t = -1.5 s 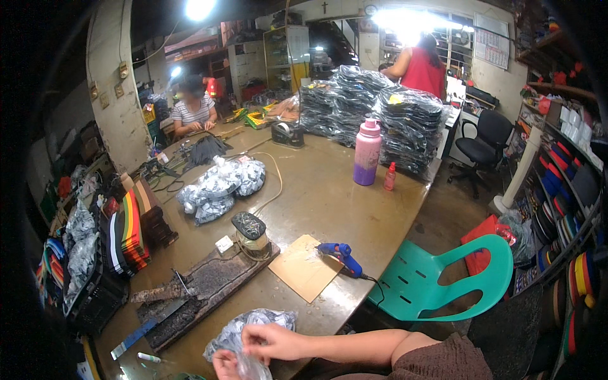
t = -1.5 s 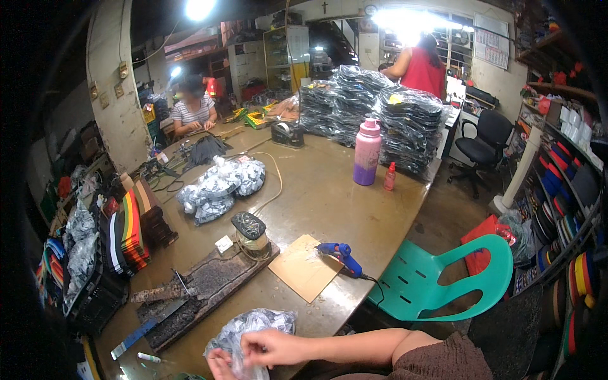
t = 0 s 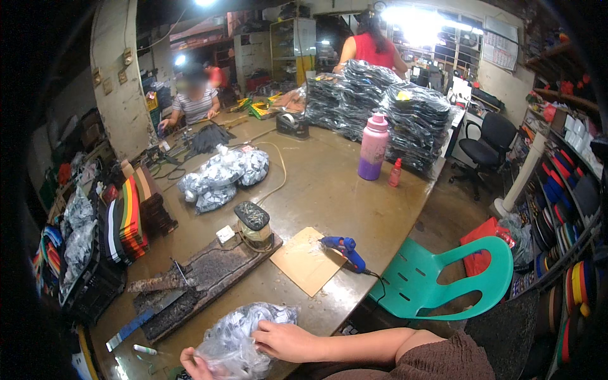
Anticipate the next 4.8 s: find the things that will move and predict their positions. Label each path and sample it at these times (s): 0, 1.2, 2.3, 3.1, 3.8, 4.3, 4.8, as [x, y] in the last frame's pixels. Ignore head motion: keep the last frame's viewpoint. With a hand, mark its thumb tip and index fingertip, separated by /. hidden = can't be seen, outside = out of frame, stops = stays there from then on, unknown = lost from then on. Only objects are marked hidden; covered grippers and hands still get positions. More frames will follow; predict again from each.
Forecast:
clear plastic bag of label ribbon: [242, 342] [254, 344] [242, 341] stops
left hand: [202, 356]/[201, 347] [231, 363]/[234, 348] [199, 362]/[194, 352] [215, 359]/[203, 351] outside outside unknown
right hand: [259, 345]/[259, 340] [260, 302]/[243, 313] [279, 308]/[274, 295] [277, 307]/[278, 301] outside/[344, 365] outside outside

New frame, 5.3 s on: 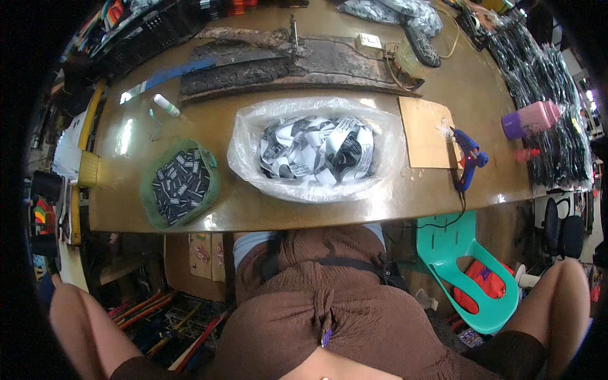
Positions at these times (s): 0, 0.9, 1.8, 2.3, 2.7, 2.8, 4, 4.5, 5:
long black-and-white label ribbon: hidden hidden hidden hidden hidden hidden hidden [318, 176] [247, 154]
left hand: outside [242, 352]/[243, 355] [266, 282]/[251, 283] [274, 239]/[263, 256] [263, 236]/[254, 237] [263, 213]/[258, 210] [302, 154]/[295, 149] [299, 171]/[311, 158] [168, 146]/[156, 130]
right hand: outside [415, 323]/[411, 324] [404, 316]/[401, 317] [369, 264]/[366, 256] [390, 206]/[389, 209] [400, 193]/[401, 190] [366, 168]/[364, 157] [344, 178]/[345, 161] [307, 151]/[310, 134]

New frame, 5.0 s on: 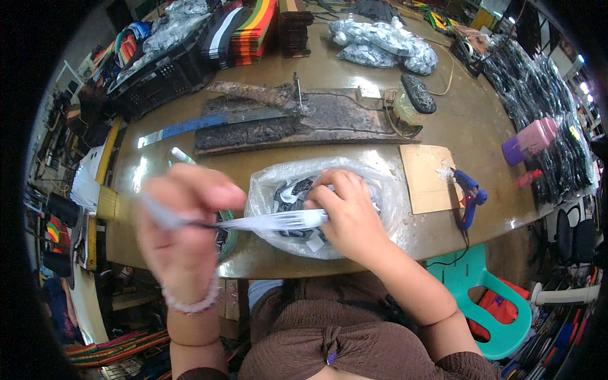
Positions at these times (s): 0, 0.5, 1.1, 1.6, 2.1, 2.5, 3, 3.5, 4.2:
clear plastic bag of label ribbon: [323, 206] [323, 206] [323, 206] [323, 206] [314, 210] [315, 205] [315, 204] [327, 193] [334, 195]
long black-and-white label ribbon: [261, 222] [193, 250] [335, 213] [298, 190] [168, 187] [248, 248] [243, 276] [260, 247] [230, 274]
right hand: [314, 210]/[316, 195] [330, 207]/[332, 200] [348, 224]/[349, 211] [352, 218]/[356, 200] [319, 205]/[325, 193] [313, 234]/[314, 202] [380, 177]/[379, 170] [405, 170]/[414, 160] [327, 207]/[321, 197]

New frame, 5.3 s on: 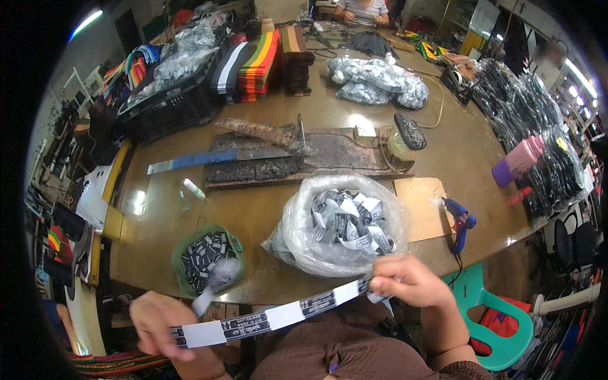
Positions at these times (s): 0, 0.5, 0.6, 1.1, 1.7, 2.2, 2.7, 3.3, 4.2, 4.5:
long black-and-white label ribbon: [275, 318] [199, 289] [211, 277] [293, 180] [302, 214] [270, 197] [249, 208] [259, 167] [261, 189] [263, 195]
left hand: [158, 352]/[169, 351] [82, 240]/[81, 218] [103, 202]/[111, 179] [290, 156]/[286, 155] [284, 214]/[279, 208] [264, 200]/[265, 198] [269, 144]/[267, 152] [297, 111]/[292, 112] [294, 121]/[290, 125] [291, 128]/[285, 133]
right hand: [368, 285]/[376, 292] [313, 318]/[320, 313] [308, 313]/[317, 308] [318, 205]/[322, 150] [343, 212]/[340, 203] [372, 140]/[370, 130] [364, 141]/[366, 126] [353, 129]/[352, 116] [312, 122]/[316, 127] [311, 127]/[314, 132]

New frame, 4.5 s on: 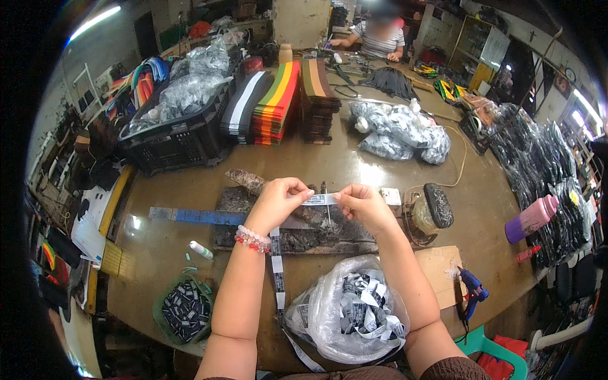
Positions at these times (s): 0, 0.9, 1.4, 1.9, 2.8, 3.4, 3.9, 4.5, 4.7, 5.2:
right hand: [335, 194]/[337, 199] [332, 194]/[335, 201] [330, 198]/[333, 204] [353, 180]/[346, 191] [341, 201]/[348, 204] [332, 196]/[334, 203] [342, 191]/[340, 198] [351, 198]/[356, 205] [348, 199]/[354, 206] [347, 197]/[356, 197]

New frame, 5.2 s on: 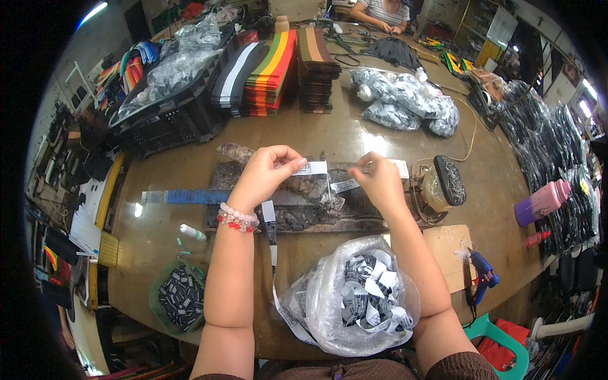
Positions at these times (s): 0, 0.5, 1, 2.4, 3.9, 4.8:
long black-and-white label ribbon: [272, 237] [278, 239] [283, 241] [287, 240] [292, 235] [299, 231]
left hand: [305, 164]/[300, 166] [316, 170]/[309, 171] [328, 167]/[323, 171] [317, 168]/[309, 169] [311, 164]/[307, 167] [325, 165]/[321, 169]
right hand: [349, 169]/[359, 170] [334, 172]/[338, 180] [344, 170]/[344, 181] [334, 170]/[336, 178] [350, 172]/[362, 171] [345, 171]/[343, 179]

